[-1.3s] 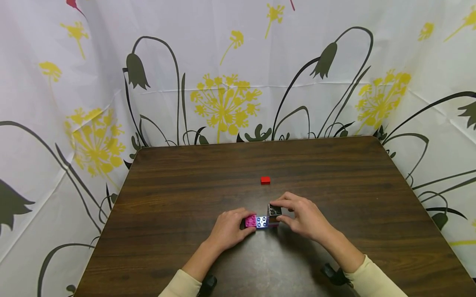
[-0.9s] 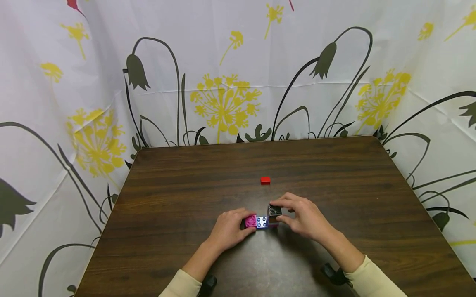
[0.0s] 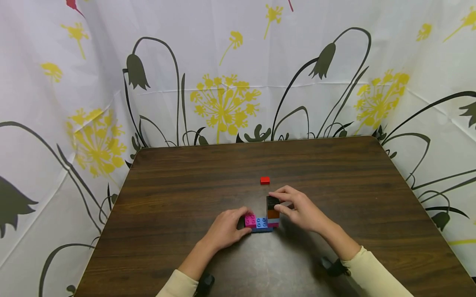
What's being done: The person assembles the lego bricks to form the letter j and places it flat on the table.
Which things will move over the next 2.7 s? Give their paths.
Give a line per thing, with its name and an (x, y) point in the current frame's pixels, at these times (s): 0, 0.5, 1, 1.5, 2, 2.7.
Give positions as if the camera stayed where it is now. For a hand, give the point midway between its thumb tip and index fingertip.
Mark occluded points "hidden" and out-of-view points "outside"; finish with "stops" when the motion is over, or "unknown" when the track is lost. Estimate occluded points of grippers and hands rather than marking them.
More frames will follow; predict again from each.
right hand: (262, 201) (260, 188) (260, 189) (261, 191) (262, 185) (261, 184)

